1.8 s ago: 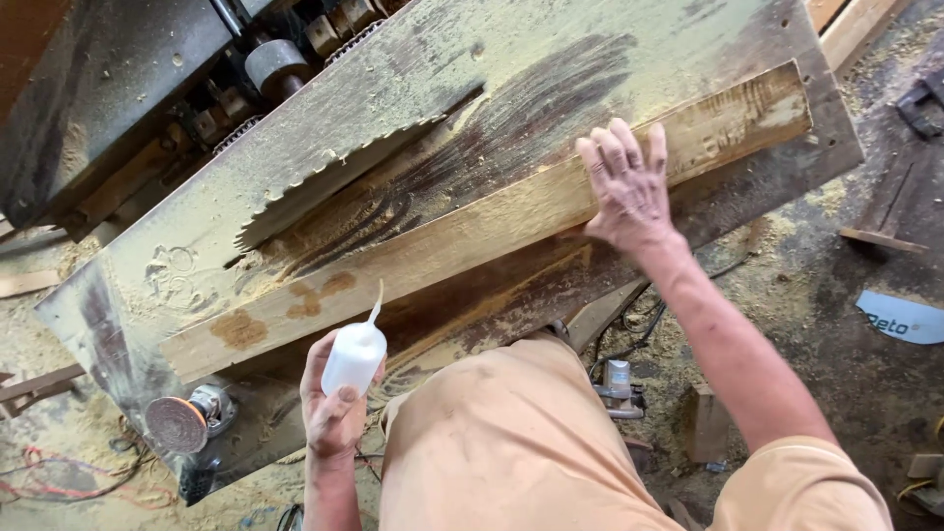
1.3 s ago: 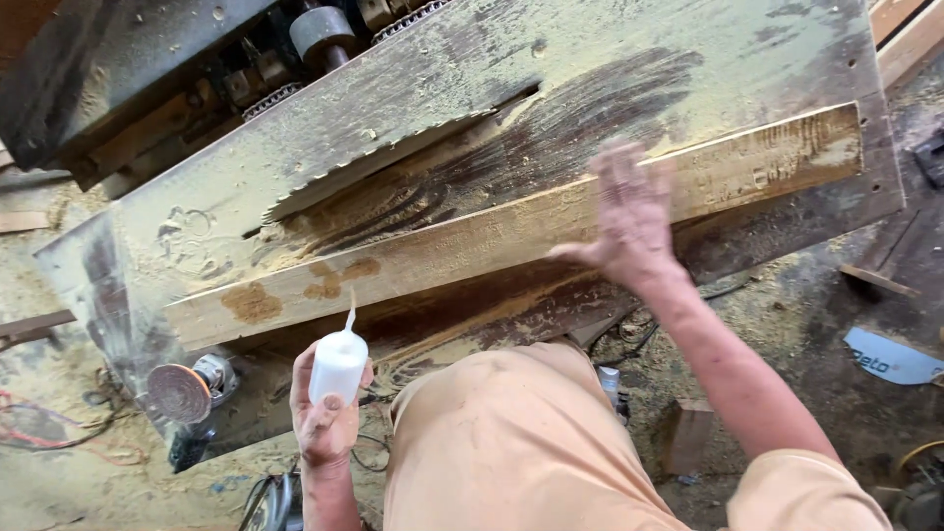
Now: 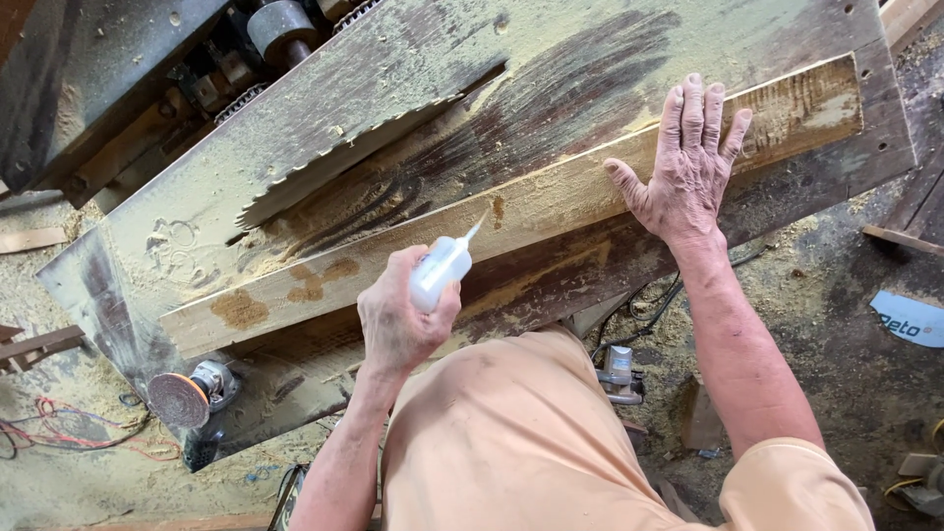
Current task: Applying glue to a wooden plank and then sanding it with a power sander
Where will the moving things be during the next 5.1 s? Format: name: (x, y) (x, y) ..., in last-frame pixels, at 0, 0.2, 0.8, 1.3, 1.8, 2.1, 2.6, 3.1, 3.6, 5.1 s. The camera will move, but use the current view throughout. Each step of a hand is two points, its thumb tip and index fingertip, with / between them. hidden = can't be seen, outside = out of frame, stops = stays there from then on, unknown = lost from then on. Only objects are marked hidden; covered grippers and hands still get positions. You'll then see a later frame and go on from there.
white plastic glue bottle: (440, 271) (433, 279) (389, 339) (309, 382) (237, 416) (232, 411) (252, 422) (283, 429) (367, 370) (503, 300)
left hand: (451, 285)/(427, 253) (443, 290)/(422, 261) (393, 373)/(388, 315) (311, 419)/(304, 357) (243, 447)/(222, 394) (234, 443)/(231, 390) (263, 456)/(259, 396) (290, 470)/(287, 393) (366, 408)/(353, 349) (506, 320)/(496, 278)
right hand: (602, 164)/(677, 88) (603, 165)/(677, 88) (597, 197)/(625, 162) (463, 217)/(429, 166) (365, 217)/(322, 231) (302, 245)/(268, 259) (403, 226)/(411, 233) (533, 236)/(519, 225) (530, 278)/(572, 204) (643, 256)/(694, 171)

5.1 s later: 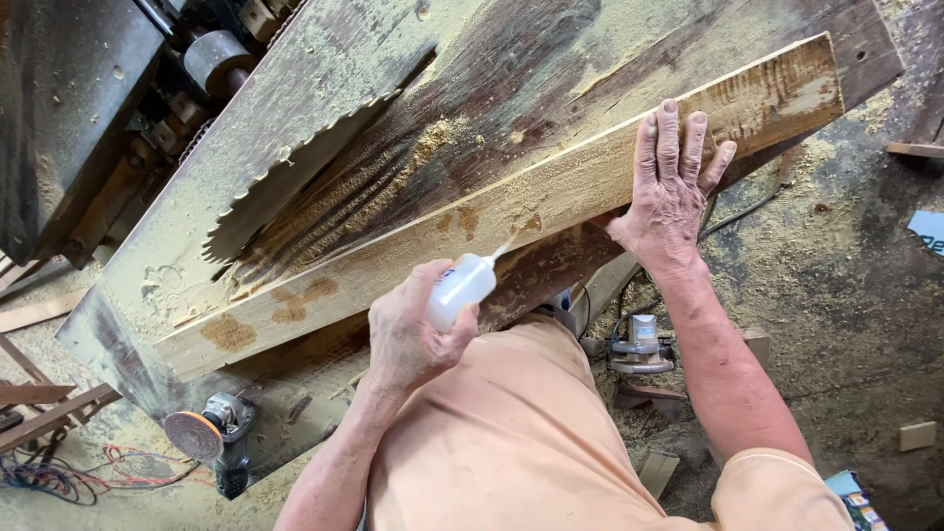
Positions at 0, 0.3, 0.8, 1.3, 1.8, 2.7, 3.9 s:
white plastic glue bottle: (462, 288) (453, 286) (448, 271) (424, 261) (421, 282) (406, 282) (454, 229)
left hand: (468, 307)/(452, 266) (460, 302)/(444, 262) (454, 290)/(439, 251) (432, 275)/(414, 235) (425, 294)/(411, 257) (411, 294)/(397, 258) (460, 247)/(446, 207)
right hand: (618, 218)/(649, 118) (619, 217)/(649, 118) (624, 209)/(651, 110) (617, 182)/(627, 73) stops

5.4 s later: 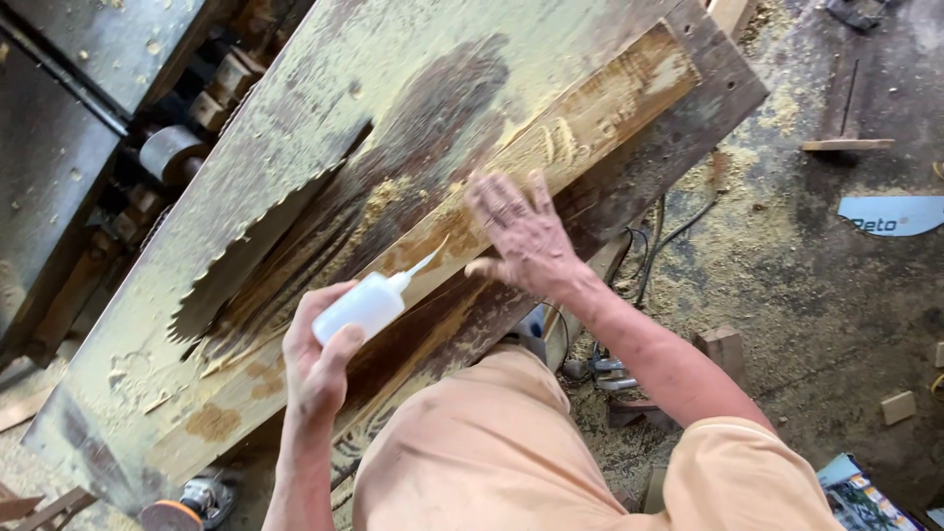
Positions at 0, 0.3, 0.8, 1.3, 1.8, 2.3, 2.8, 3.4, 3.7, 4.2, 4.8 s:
white plastic glue bottle: (360, 310) (370, 322) (358, 332) (377, 310) (446, 234) (533, 167) (553, 162) (553, 161) (550, 157) (579, 141) (556, 137)
left hand: (359, 329)/(352, 286) (355, 349)/(358, 296) (339, 364)/(353, 298) (357, 346)/(370, 278) (436, 265)/(438, 199) (548, 185)/(519, 143) (569, 179)/(544, 137) (568, 179)/(546, 135) (565, 174)/(543, 132) (590, 157)/(571, 117) (567, 157)/(546, 113)
right hand: (463, 276)/(466, 191) (515, 216)/(554, 122) (567, 172)/(623, 73) (572, 170)/(619, 75) (581, 148)/(627, 48) (487, 258)/(506, 209) (491, 252)/(507, 208) stops

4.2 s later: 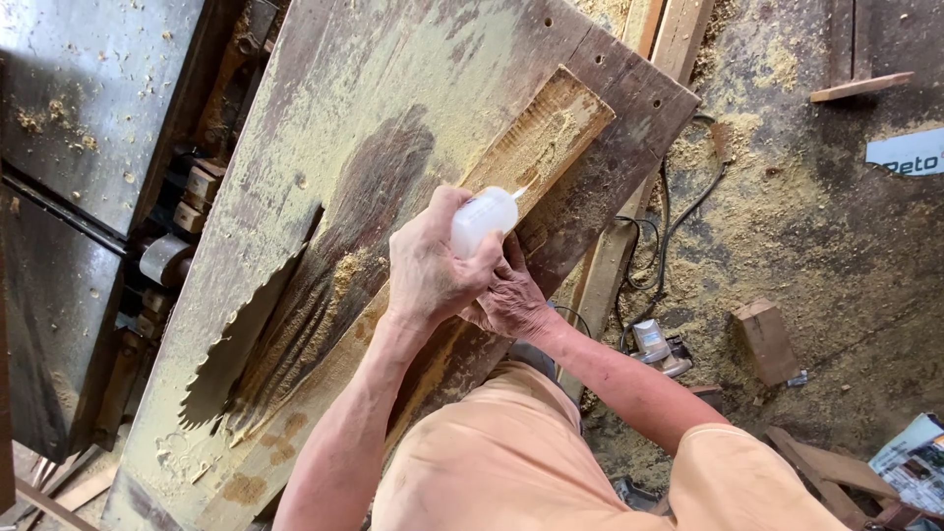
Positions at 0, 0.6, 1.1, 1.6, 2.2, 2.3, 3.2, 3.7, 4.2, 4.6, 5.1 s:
white plastic glue bottle: (484, 220) (459, 223) (465, 209) (447, 263) (333, 351) (335, 358) (391, 336) (402, 324) (401, 328) (382, 346) (377, 331)
left hand: (496, 234)/(473, 199) (473, 239)/(445, 203) (481, 226)/(453, 191) (460, 278)/(436, 241) (318, 374)/(328, 329) (323, 384)/(328, 336) (405, 349)/(380, 317) (415, 338)/(390, 305) (414, 344)/(390, 308) (396, 358)/(371, 325) (393, 341)/(365, 309)
right hand: (455, 304)/(453, 265) (451, 305)/(453, 262) (449, 304)/(451, 261) (458, 302)/(461, 271) (453, 285)/(471, 202) (425, 343)/(425, 272) (446, 354)/(445, 326) stops

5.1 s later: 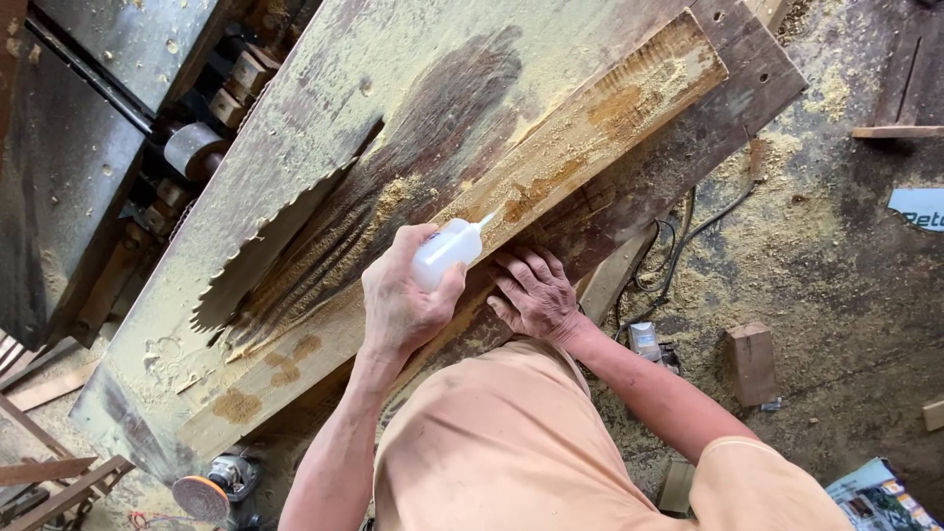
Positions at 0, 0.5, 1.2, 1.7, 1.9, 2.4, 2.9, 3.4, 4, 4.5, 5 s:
white plastic glue bottle: (447, 252) (375, 323) (264, 521) (299, 426) (323, 400) (319, 393) (311, 399) (323, 377) (322, 381) (297, 421) (304, 407)
left hand: (463, 265)/(437, 227) (372, 352)/(374, 301) outside/(262, 498) (311, 444)/(290, 402) (334, 415)/(311, 378) (332, 410)/(309, 373) (323, 412)/(303, 378) (334, 393)/(316, 356) (333, 396)/(314, 360) (308, 432)/(289, 397) (312, 420)/(294, 386)
right hand: (490, 298)/(494, 274) (491, 300)/(502, 285) (320, 409)/(301, 357) (416, 324)/(439, 280) (429, 325)/(455, 284) (424, 323)/(452, 285) stops

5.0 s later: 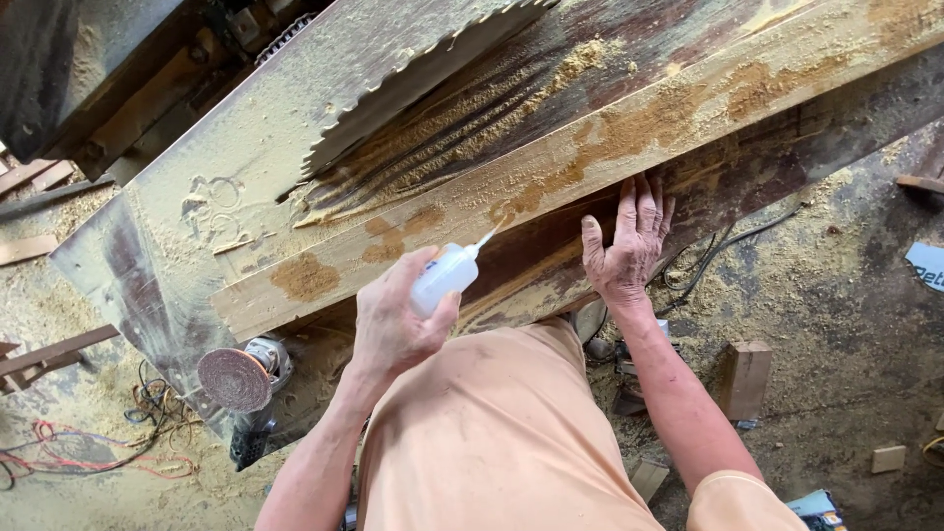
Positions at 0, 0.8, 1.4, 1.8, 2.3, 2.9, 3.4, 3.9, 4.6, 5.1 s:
white plastic glue bottle: (444, 279) (395, 302) (330, 393) (231, 436) (144, 346) (160, 346) (160, 346) (160, 346) (160, 346) hidden
long wooden plank with glue patches: (605, 145) (605, 145) (605, 145) (605, 145) (595, 149) (649, 126) (647, 163) (645, 189) (647, 141) outside
left hand: (454, 296)/(437, 252) (405, 323)/(391, 279) (356, 417)/(327, 369) (262, 452)/(213, 410) (172, 341)/(122, 342) (77, 452)/(8, 468) (324, 325)/(299, 272) (322, 337)/(328, 292) (330, 428)/(297, 383) (150, 289)/(119, 250)
right hand: (583, 219)/(626, 179) (591, 224)/(627, 189) (403, 307)/(395, 253) (389, 297)/(361, 230) (372, 295)/(308, 240) (428, 264)/(370, 209) (414, 281)/(397, 273) (448, 318)/(442, 302) outside/(755, 21) outside

